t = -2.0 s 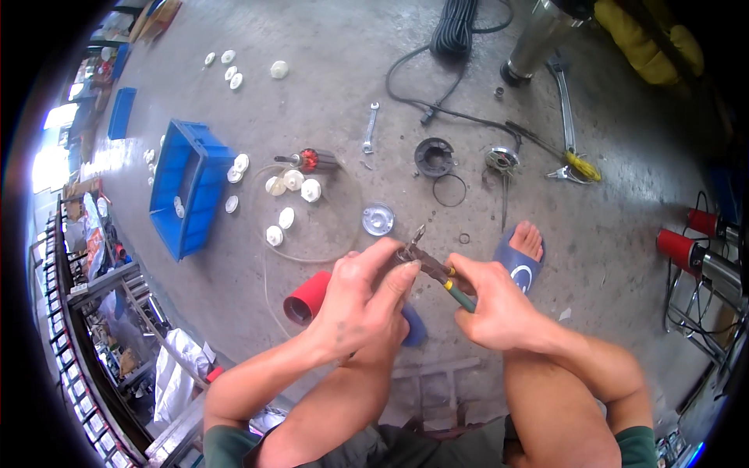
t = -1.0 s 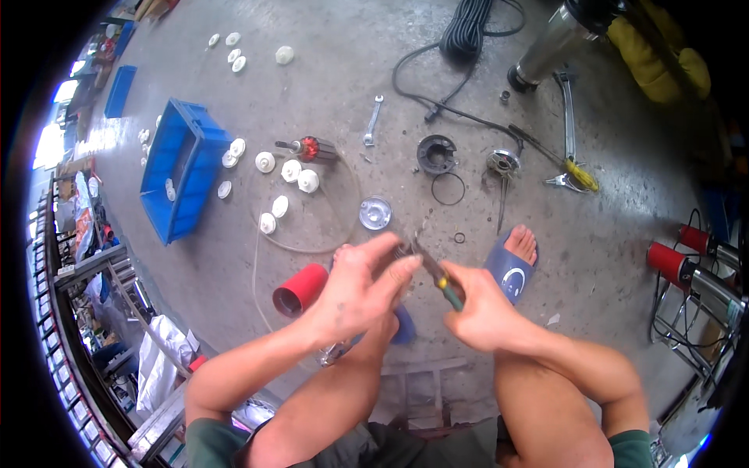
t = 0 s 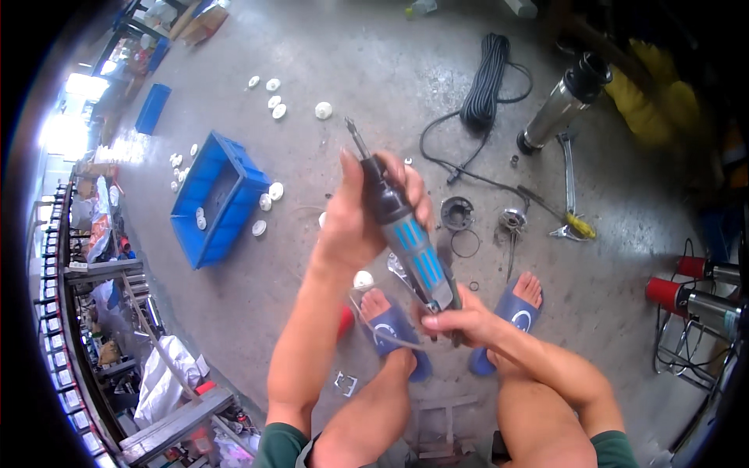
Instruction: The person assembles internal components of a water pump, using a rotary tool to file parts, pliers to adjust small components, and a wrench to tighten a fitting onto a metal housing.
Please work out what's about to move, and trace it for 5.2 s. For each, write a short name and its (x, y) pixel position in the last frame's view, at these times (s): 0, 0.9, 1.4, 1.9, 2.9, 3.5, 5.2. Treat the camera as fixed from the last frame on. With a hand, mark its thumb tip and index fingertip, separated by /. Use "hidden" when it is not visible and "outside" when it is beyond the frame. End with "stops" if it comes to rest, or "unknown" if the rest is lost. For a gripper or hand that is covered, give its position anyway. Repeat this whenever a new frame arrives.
green-handled pliers: (454, 307) (535, 295) (514, 296) (552, 263) (568, 287) stops
blue and silver pneumatic screwdriver: (408, 240) (424, 290) (445, 298) (403, 317) (452, 289) (425, 302) (447, 303)
silver screwdriver bit: (356, 137) (476, 239) (505, 258) (547, 224) hidden (544, 266) hidden
dark screwdriver bit: (473, 318) (473, 318) (473, 318) (473, 318) (473, 318) (465, 314) (493, 266)
left hand: (336, 147)/(395, 175) (465, 276)/(458, 265) (489, 286)/(474, 280) (443, 281)/(435, 293) (489, 244)/(488, 248) (454, 251)/(457, 259) (483, 289)/(479, 277)
right hand: (423, 320)/(418, 301) (532, 329)/(522, 250) (530, 321)/(516, 287) (554, 284)/(553, 273) (523, 240)/(527, 233) (469, 326)/(473, 316) (494, 265)/(497, 258)

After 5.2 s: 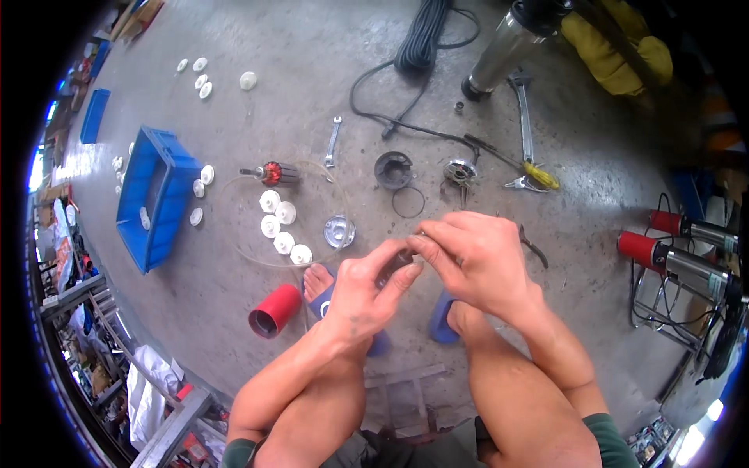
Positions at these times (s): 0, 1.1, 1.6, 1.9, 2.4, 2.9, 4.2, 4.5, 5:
blue and silver pneumatic screwdriver: (377, 283) (522, 211) (547, 265) (534, 253) (550, 217) (591, 231) (555, 194) (552, 189) (558, 198)
round metal pump end cap: (460, 172) (460, 172) (460, 172) (460, 172) (470, 169) (456, 182) (454, 194) stops
dark screwdriver bit: (417, 238) (426, 190) (481, 206) (500, 212) (521, 220) (564, 178) (508, 186) (503, 186) (493, 191)
left hand: (418, 263)/(413, 248) (567, 276)/(584, 199) (568, 279)/(585, 256) (550, 273)/(574, 247) (477, 184)/(472, 161) (454, 143)/(471, 144) (444, 167)/(461, 173) (444, 165)/(462, 172) (439, 163)/(458, 168)
right hand: (427, 233)/(431, 223) (518, 189)/(515, 149) (533, 191)/(536, 170) (500, 220)/(508, 199) (532, 198)/(537, 189) (588, 208)/(601, 181) (541, 173)/(545, 162) (537, 168)/(538, 155) (552, 175)/(553, 168)

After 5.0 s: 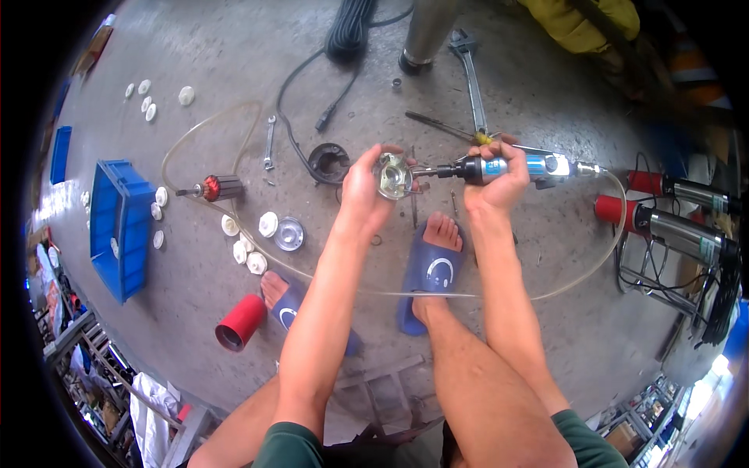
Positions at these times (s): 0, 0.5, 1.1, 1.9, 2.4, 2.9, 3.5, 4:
blue and silver pneumatic screwdriver: (515, 168) (505, 170) (479, 157) (495, 160) (534, 200) (531, 210) (539, 214) (539, 214)
round metal pump end cap: (392, 175) (395, 178) (395, 168) (378, 160) (374, 174) (341, 176) (294, 223) (271, 232)
dark screwdriver bit: (424, 172) (417, 184) (414, 175) (451, 169) (520, 161) (519, 163) stops
left hand: (375, 147)/(398, 149) (380, 147)/(400, 149) (388, 143)/(398, 149) (393, 152)/(375, 147) (363, 141)/(381, 147) (334, 118)/(381, 143) (247, 205)/(294, 177) (231, 213)/(273, 190)
right hand: (504, 144)/(505, 135) (481, 150)/(482, 136) (467, 143)/(468, 135) (486, 143)/(489, 137) (547, 191)/(521, 182) (532, 180)/(513, 180) (320, 225)/(327, 220) (294, 253)/(297, 232)

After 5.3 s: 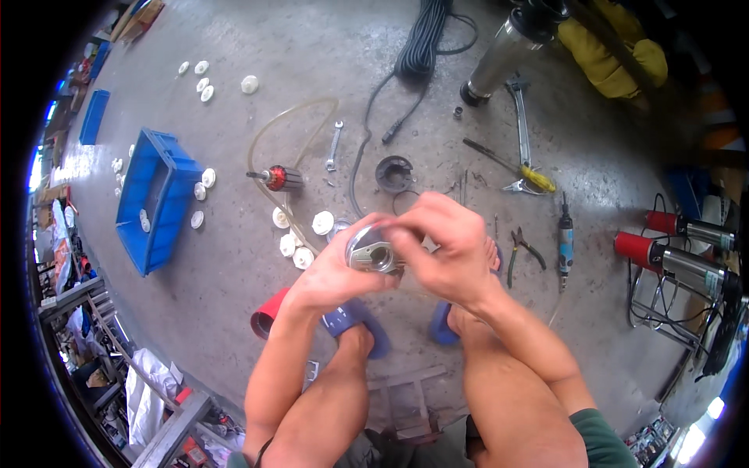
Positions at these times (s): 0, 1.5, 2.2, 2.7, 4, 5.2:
round metal pump end cap: (373, 250) (227, 235) hidden hidden outside outside
large adjustable wrench: (521, 121) (671, 148) hidden hidden outside outside
coiled black power cable: (423, 42) (423, 42) (471, 70) (442, 137) (397, 83) (397, 83)
left hand: (397, 280)/(407, 232) (183, 186)/(203, 190) unknown
right hand: (395, 229)/(399, 227) (621, 189)/(620, 181) unknown

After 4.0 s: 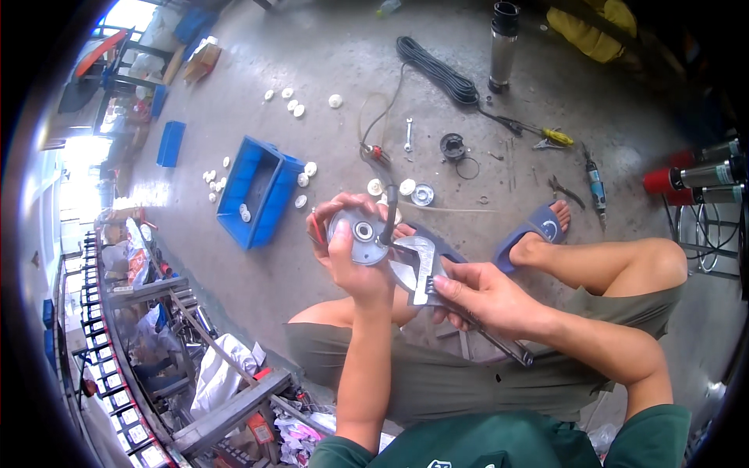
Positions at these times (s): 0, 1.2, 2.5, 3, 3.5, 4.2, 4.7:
round metal pump end cap: (360, 235) (367, 251) (327, 271) (331, 295) (346, 304) (365, 276) (314, 292)
large adjustable wrench: (451, 298) (449, 308) (433, 318) (435, 348) (443, 354) (445, 314) (424, 335)
left hand: (346, 229)/(343, 208) (336, 257)/(349, 228) (282, 277)/(305, 255) (302, 328)/(305, 286) (325, 339)/(323, 298) (337, 235)/(355, 241) (271, 305)/(286, 280)
right hand: (437, 278)/(432, 298) (424, 274)/(425, 317) (427, 307)/(434, 330) (423, 315)/(425, 356) (422, 313)/(430, 363) (420, 312)/(435, 317) (415, 311)/(422, 345)

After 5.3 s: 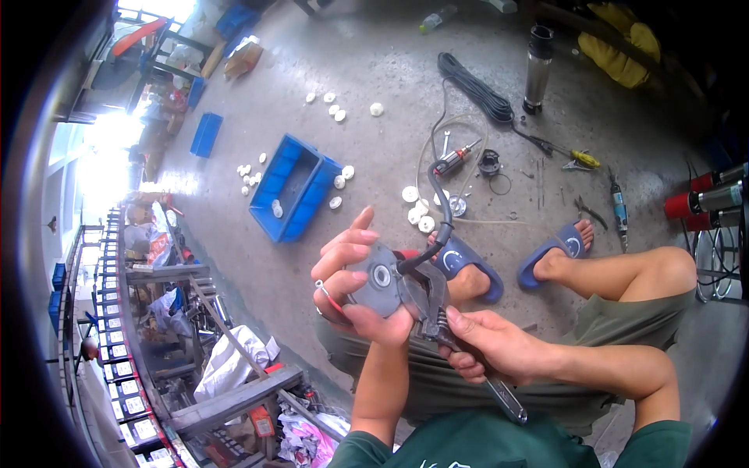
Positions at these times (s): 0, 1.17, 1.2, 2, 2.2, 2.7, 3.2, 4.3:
round metal pump end cap: (377, 280) (349, 285) (351, 286) (369, 311) (371, 309) (367, 310) (373, 278) (360, 303)
large adjustable wrench: (461, 342) (455, 321) (455, 323) (458, 357) (460, 347) (460, 354) (455, 318) (455, 340)
left hand: (350, 309)/(355, 273) (315, 299)/(329, 271) (318, 304)/(330, 275) (354, 361)/(354, 314) (347, 355)/(350, 310) (344, 355)/(347, 313) (332, 254)/(361, 249) (335, 335)/(349, 306)
right hand: (449, 309)/(444, 354) (442, 302)/(446, 336) (441, 303)/(445, 338) (442, 327)/(445, 369) (443, 326)/(446, 362) (444, 332)/(441, 368) (444, 315)/(454, 331) (434, 310)/(442, 351)

